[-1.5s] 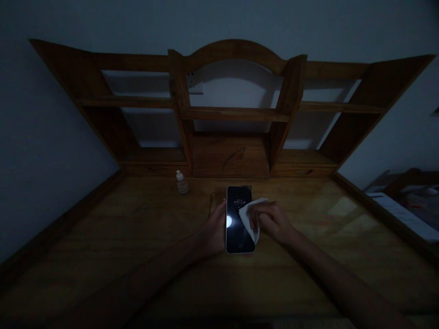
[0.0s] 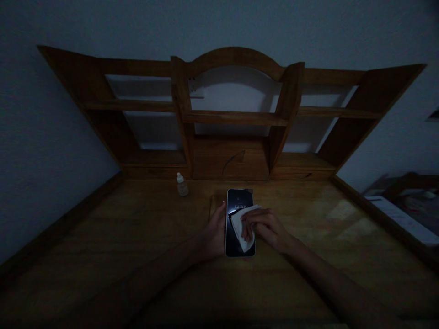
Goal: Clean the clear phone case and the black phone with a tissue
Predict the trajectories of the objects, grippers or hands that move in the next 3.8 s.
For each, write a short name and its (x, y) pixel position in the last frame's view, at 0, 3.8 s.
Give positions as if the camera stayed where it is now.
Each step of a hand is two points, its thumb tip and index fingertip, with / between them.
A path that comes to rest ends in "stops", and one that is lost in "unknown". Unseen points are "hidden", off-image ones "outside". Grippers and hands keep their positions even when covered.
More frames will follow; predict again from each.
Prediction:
white tissue: (244, 226) (238, 241)
right hand: (251, 223)/(249, 243) (242, 241)/(244, 259)

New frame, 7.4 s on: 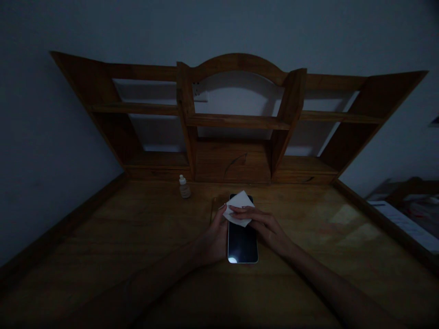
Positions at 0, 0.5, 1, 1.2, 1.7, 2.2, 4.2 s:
white tissue: (239, 208) (235, 217) (235, 232) (236, 238) (241, 243) (252, 234) (229, 235)
right hand: (249, 220)/(235, 217) (248, 224)/(233, 229) (246, 232)/(238, 245) (246, 235)/(240, 250) (247, 232)/(245, 253) (253, 223)/(256, 241) (240, 245)/(228, 248)

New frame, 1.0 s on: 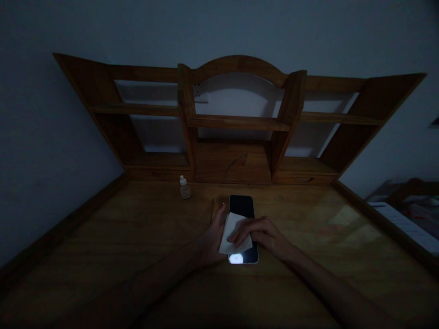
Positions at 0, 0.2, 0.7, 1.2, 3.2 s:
white tissue: (235, 233) (236, 239) (241, 244) (252, 235) (229, 236)
left hand: (227, 209)/(241, 219) (228, 208)/(241, 227) (230, 206)/(247, 225) (230, 207)/(249, 218) (229, 207)/(232, 226)
right hand: (246, 233)/(238, 246) (246, 235)/(240, 251) (248, 233)/(245, 254) (253, 224)/(256, 241) (240, 246)/(228, 248)

